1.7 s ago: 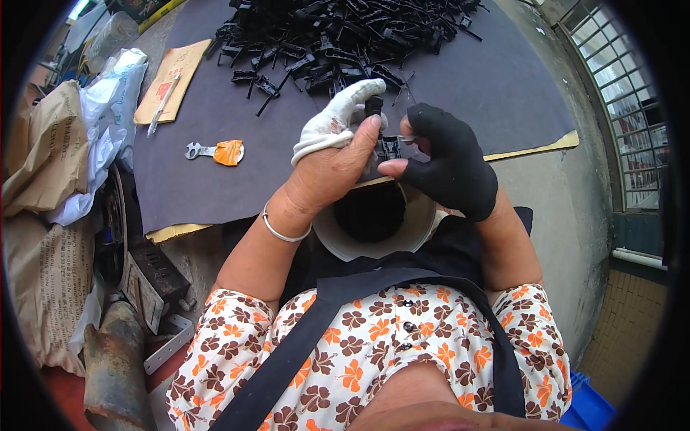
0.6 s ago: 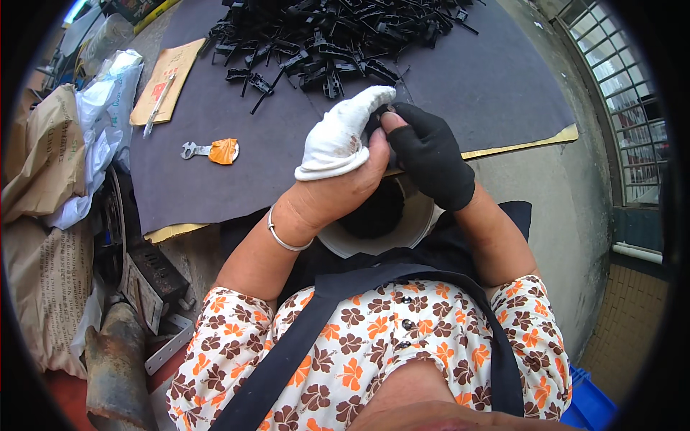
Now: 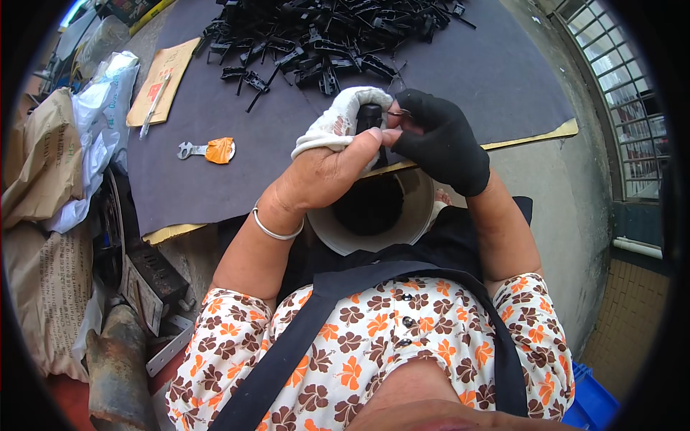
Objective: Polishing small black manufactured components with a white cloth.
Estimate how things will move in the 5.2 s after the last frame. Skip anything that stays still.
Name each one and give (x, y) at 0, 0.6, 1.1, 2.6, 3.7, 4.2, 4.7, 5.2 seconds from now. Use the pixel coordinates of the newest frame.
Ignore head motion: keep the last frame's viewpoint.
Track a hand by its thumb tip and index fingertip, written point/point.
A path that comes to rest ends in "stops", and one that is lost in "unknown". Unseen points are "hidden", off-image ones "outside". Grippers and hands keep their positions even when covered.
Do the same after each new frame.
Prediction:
small metal wrench tool: (399, 113) hidden hidden (409, 93) (401, 119) (386, 111) hidden hidden
black plastic clip part: (370, 119) (368, 118) (379, 171) hidden hidden hidden hidden hidden
black plastic clip part: (378, 66) (378, 66) (378, 66) (383, 121) (353, 95) (358, 107) (359, 121) hidden
left hand: (376, 129)/(384, 103) (375, 131)/(380, 110) (390, 180)/(409, 143) (389, 136)/(399, 102) (368, 108)/(365, 72) (366, 122)/(374, 102) (357, 135)/(369, 111) (354, 155)/(360, 136)
right hand: (385, 138)/(384, 115) (381, 125)/(378, 130) (415, 79)/(410, 65) (392, 108)/(395, 90) (399, 131)/(389, 110) (386, 124)/(386, 118) (366, 132)/(363, 135) (350, 91)/(363, 83)

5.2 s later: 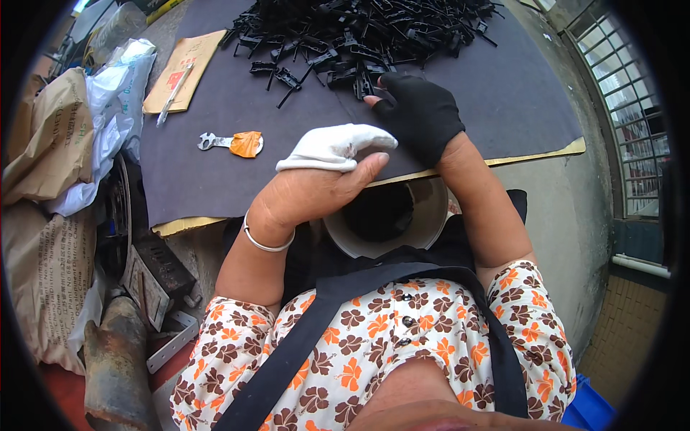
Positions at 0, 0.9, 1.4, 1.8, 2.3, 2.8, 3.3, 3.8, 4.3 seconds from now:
small metal wrench tool: hidden hidden (406, 113) (413, 117) (422, 123) (403, 121) hidden hidden hidden
black plastic clip part: (363, 84) (400, 107) (396, 114) (397, 119) (384, 111) (388, 121) hidden hidden hidden
black plastic clip part: hidden hidden (363, 85) (363, 85) (363, 85) (363, 85) (363, 85) (388, 96) (373, 103)
bunch of black plastic parts: hidden hidden hidden hidden hidden hidden hidden (395, 16) (421, 39)
left hand: (384, 158)/(390, 141) (396, 116)/(400, 84) (397, 129)/(406, 97) (399, 129)/(408, 95) (390, 121)/(393, 92) (393, 136)/(400, 113) (393, 180)/(397, 147) (357, 64)/(365, 36) (433, 38)/(413, 15)
right hand: (378, 96)/(390, 90) (406, 130)/(413, 109) (405, 124)/(398, 124) (405, 123)/(394, 121) (410, 138)/(410, 122) (403, 132)/(399, 135) (386, 113)/(401, 107) (386, 111)/(395, 97) (383, 117)/(385, 99)

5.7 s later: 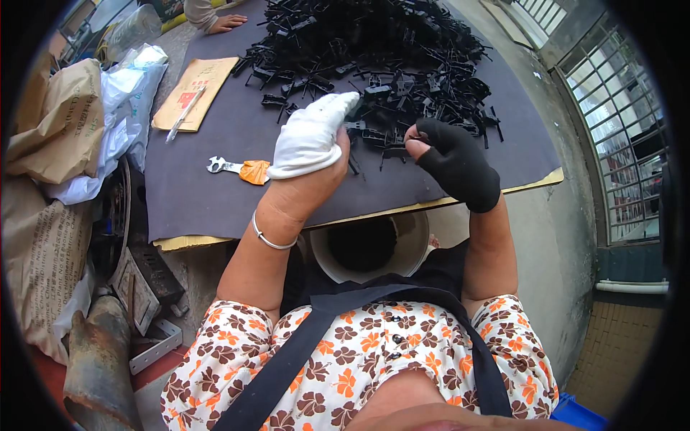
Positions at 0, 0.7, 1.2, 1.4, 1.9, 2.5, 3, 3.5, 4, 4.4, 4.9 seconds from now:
black plastic clip part: hidden (400, 161) (399, 151) (398, 152) (396, 156) (394, 160) (397, 160) (401, 163) (411, 165) (408, 165) (411, 194)
left hand: (344, 133)/(360, 98) (397, 173)/(408, 149) (388, 162)/(403, 136) (387, 170)/(406, 143) (387, 168)/(406, 141) (393, 170)/(402, 149) (388, 170)/(399, 155) (393, 175)/(404, 155) (404, 172)/(420, 155) (404, 176)/(415, 154) (413, 198)/(418, 179)
right hand: (412, 138)/(409, 133) (401, 153)/(409, 150) (396, 156)/(388, 150) (393, 160)/(386, 153) (395, 161)/(387, 159) (400, 166)/(400, 160) (393, 167)/(388, 171) (401, 167)/(398, 184) (438, 161)/(434, 181) (411, 169)/(406, 178) (438, 148)/(438, 142)

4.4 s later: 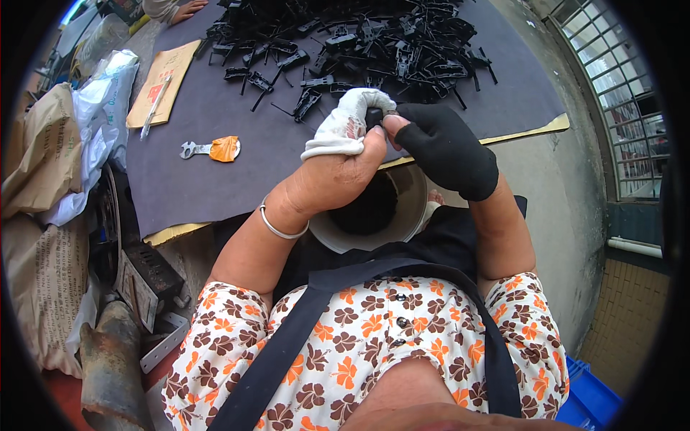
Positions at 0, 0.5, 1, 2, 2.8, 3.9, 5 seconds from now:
small metal wrench tool: hidden hidden (385, 146) (395, 102) hidden (416, 143) (423, 108)
black plastic clip part: (374, 117) (378, 151) hidden hidden hidden hidden hidden
black plastic clip part: hidden (436, 85) (365, 103) (362, 103) (371, 116) hidden hidden
black plastic clip part: hidden hidden hidden hidden hidden (390, 110) (390, 127)
left hand: (380, 131)/(390, 105) (394, 155)/(397, 133) (376, 108)/(367, 75) (379, 115)/(379, 77) (372, 129)/(383, 108) (373, 101)/(403, 112) (386, 124)/(390, 108)
right hand: (387, 123)/(386, 134) (419, 97)/(419, 90) (387, 136)/(383, 126) (386, 116)/(378, 110) (385, 125)/(382, 131) (415, 118)/(409, 107) (390, 120)/(401, 111)

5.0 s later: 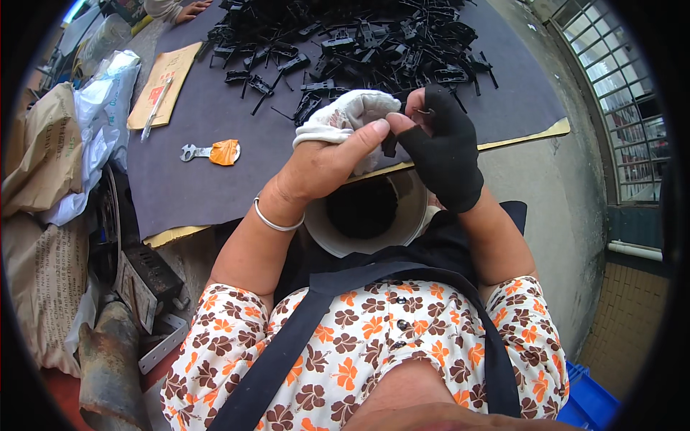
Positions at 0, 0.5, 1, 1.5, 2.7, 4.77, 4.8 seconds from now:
small metal wrench tool: (424, 112) (411, 118) (400, 123) (404, 116) hidden (412, 120) (409, 120)
black plastic clip part: (390, 131) (380, 122) (370, 106) (377, 118) hidden hidden hidden
black plastic clip part: hidden hidden hidden hidden (414, 121) (369, 106) (370, 110)
left hand: (386, 128)/(390, 113) (381, 133)/(383, 107) (379, 119)/(370, 91) (384, 136)/(395, 114) (385, 143)/(395, 119) (371, 116)/(374, 90) (373, 120)/(377, 96)
right hand: (390, 125)/(401, 116) (393, 125)/(389, 134) (397, 128)/(394, 121) (395, 129)/(398, 124) (409, 134)/(413, 107) (401, 128)/(400, 114) (399, 129)/(399, 115)

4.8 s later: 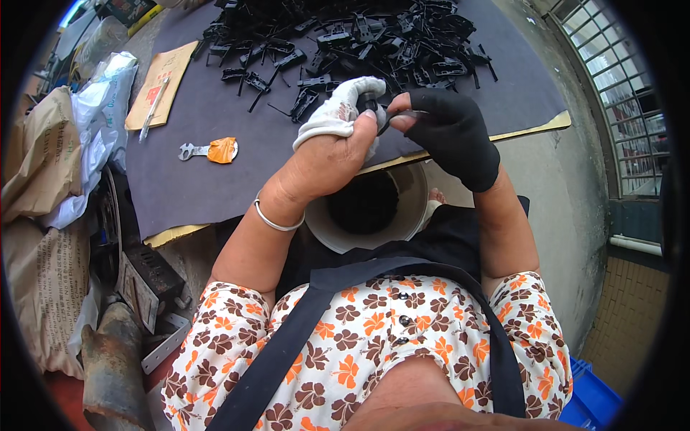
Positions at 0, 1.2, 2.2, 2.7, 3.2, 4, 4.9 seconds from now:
black plastic clip part: hidden (409, 102) (379, 104) (375, 106) (358, 88) (361, 101) (384, 121)
left hand: (370, 114)/(374, 90) (385, 157)/(386, 146) (378, 112)/(376, 84) (377, 116)/(380, 89) (366, 99)/(356, 76) (358, 111)/(369, 82) (384, 134)/(392, 118)
right hand: (398, 122)/(397, 109) (409, 112)/(411, 102) (386, 107)/(390, 95) (384, 108)/(374, 107) (391, 125)/(387, 105) (388, 127)/(385, 109) (393, 127)/(391, 133)

